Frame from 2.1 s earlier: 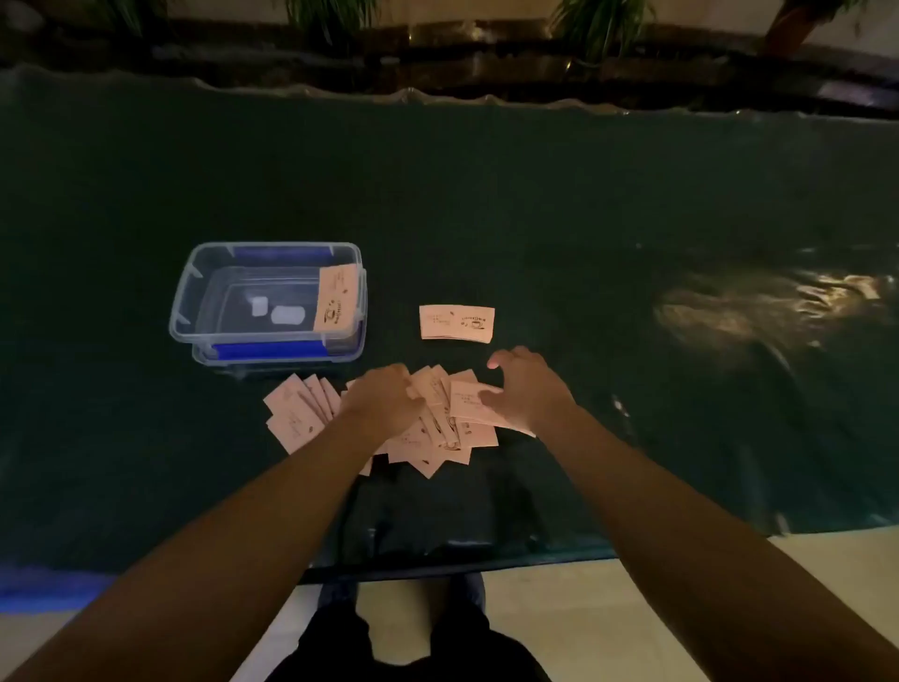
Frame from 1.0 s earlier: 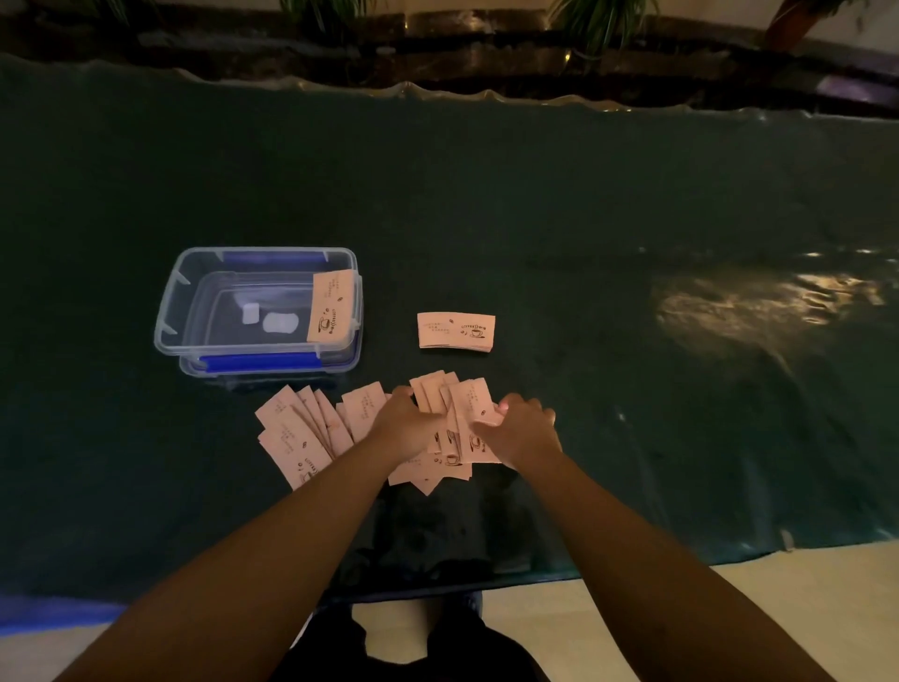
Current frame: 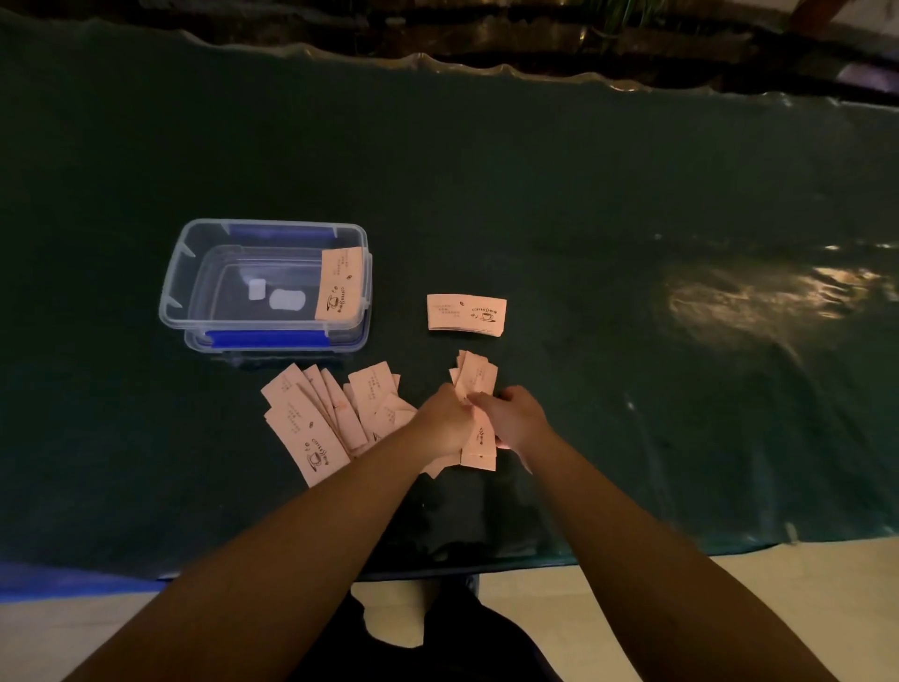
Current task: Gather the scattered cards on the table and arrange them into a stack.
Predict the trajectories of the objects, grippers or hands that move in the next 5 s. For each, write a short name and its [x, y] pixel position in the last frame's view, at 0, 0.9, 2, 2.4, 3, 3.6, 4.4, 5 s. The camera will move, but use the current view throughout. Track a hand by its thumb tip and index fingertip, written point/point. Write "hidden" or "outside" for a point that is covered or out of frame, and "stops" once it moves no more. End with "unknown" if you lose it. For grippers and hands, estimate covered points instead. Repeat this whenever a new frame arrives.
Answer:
bunch of pink cards: [476, 411] [504, 438] [449, 455] [437, 420] [390, 417] [386, 417] [370, 417] [348, 416]
left hand: [468, 405]/[459, 395] [426, 476]/[427, 410] [399, 440]/[390, 438] [365, 427]/[352, 418] [342, 424]/[272, 405] [361, 429]/[293, 402] [325, 448]/[271, 411] [314, 442]/[265, 420]
right hand: [470, 392]/[493, 395] [500, 422]/[502, 416] [434, 453]/[451, 430] [427, 414]/[442, 396] [402, 401]/[421, 394] [393, 402]/[412, 397] [377, 402]/[392, 402] [338, 412]/[372, 406]

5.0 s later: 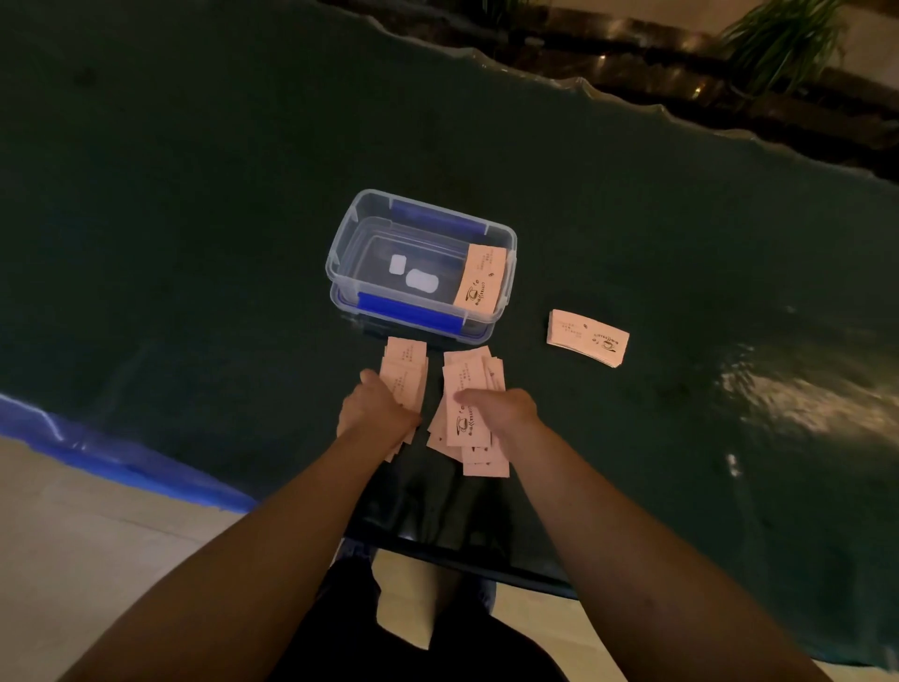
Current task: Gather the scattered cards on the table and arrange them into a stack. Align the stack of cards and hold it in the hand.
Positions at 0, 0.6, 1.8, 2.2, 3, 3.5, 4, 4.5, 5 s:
bunch of pink cards: [457, 405] [446, 405] [458, 400] [468, 400] [601, 378] [614, 352] [615, 329] [598, 333] [596, 333]
left hand: [420, 420]/[378, 387] [404, 392]/[392, 386] [466, 368]/[466, 373] [478, 367]/[482, 373] [599, 365]/[607, 359] [609, 344]/[595, 342] [594, 318]/[573, 317] [583, 317]/[568, 319] [592, 327]/[570, 325]
right hand: [451, 398]/[479, 401] [453, 397]/[458, 388] [473, 374]/[483, 368] [481, 379]/[503, 361] [633, 389]/[634, 381] [646, 363]/[652, 352] [642, 327]/[640, 329] [622, 325]/[621, 336] [617, 332]/[618, 341]

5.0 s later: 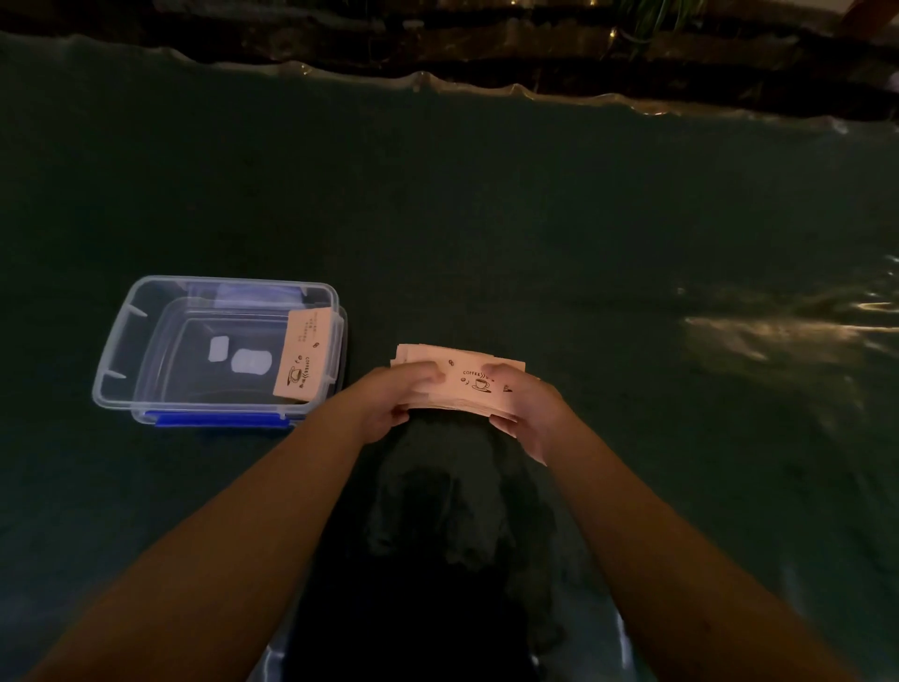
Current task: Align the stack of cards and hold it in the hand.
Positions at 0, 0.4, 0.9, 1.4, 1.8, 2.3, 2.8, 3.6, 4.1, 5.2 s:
bunch of pink cards: [458, 380] [458, 384] [460, 412] [453, 420] [437, 432] [427, 437] [431, 433] [427, 439] [418, 436] [434, 433]
left hand: [444, 381]/[430, 375] [440, 384]/[433, 367] [473, 430]/[456, 366] [465, 471]/[448, 385] [456, 488]/[423, 380] [464, 495]/[414, 379] [463, 488]/[406, 374] [457, 489]/[420, 386] [453, 490]/[401, 377] [422, 470]/[408, 394]
right hand: [480, 375]/[491, 378] [493, 403]/[488, 387] [470, 467]/[460, 400] [448, 479]/[455, 404] [424, 483]/[451, 400] [438, 417]/[444, 393] [430, 423]/[440, 396] [410, 438]/[439, 401] [377, 463]/[430, 398] [442, 492]/[468, 417]

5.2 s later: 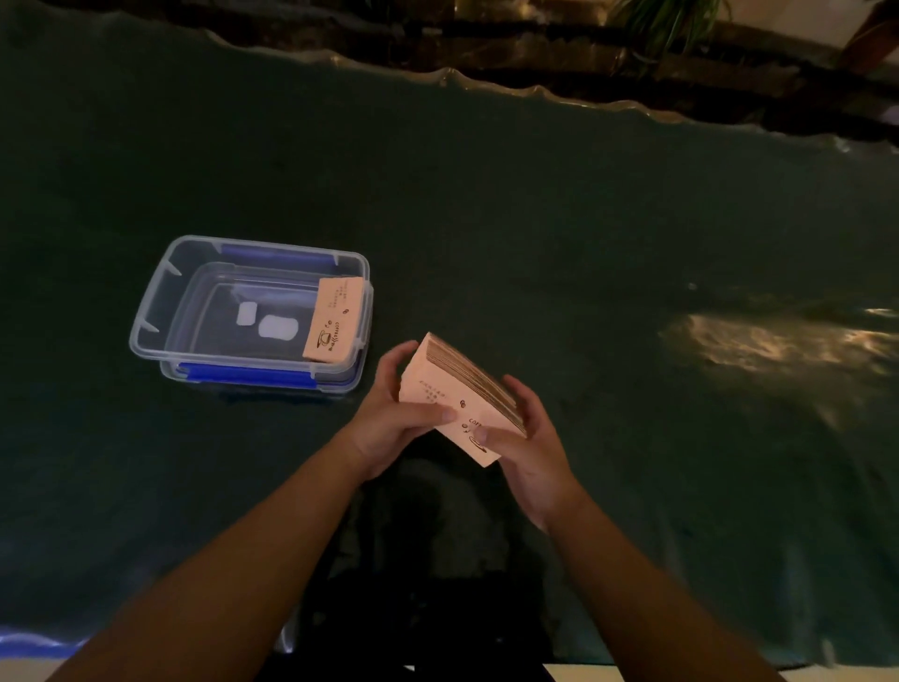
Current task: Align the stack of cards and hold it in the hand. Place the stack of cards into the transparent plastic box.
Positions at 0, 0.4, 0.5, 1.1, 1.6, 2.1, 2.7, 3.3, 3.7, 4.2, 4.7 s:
bunch of pink cards: [461, 398] [472, 407] [469, 413] [471, 415] [471, 418] [473, 416] [472, 419] [420, 355] [314, 294] [237, 275] [272, 303]
left hand: [451, 429]/[435, 362] [458, 452]/[442, 374] [456, 454]/[437, 371] [464, 451]/[433, 363] [463, 452]/[438, 357] [462, 453]/[438, 354] [457, 461]/[447, 386] [423, 364]/[401, 321] [313, 297]/[304, 256] [226, 273]/[245, 264] [275, 293]/[286, 293]
right hand: [469, 452]/[492, 387] [485, 464]/[508, 381] [479, 466]/[510, 382] [470, 450]/[524, 376] [483, 459]/[517, 378] [487, 456]/[512, 376] [481, 465]/[496, 392] [419, 421]/[432, 382] [308, 325]/[333, 312] [236, 266]/[257, 274] [276, 289]/[281, 288]

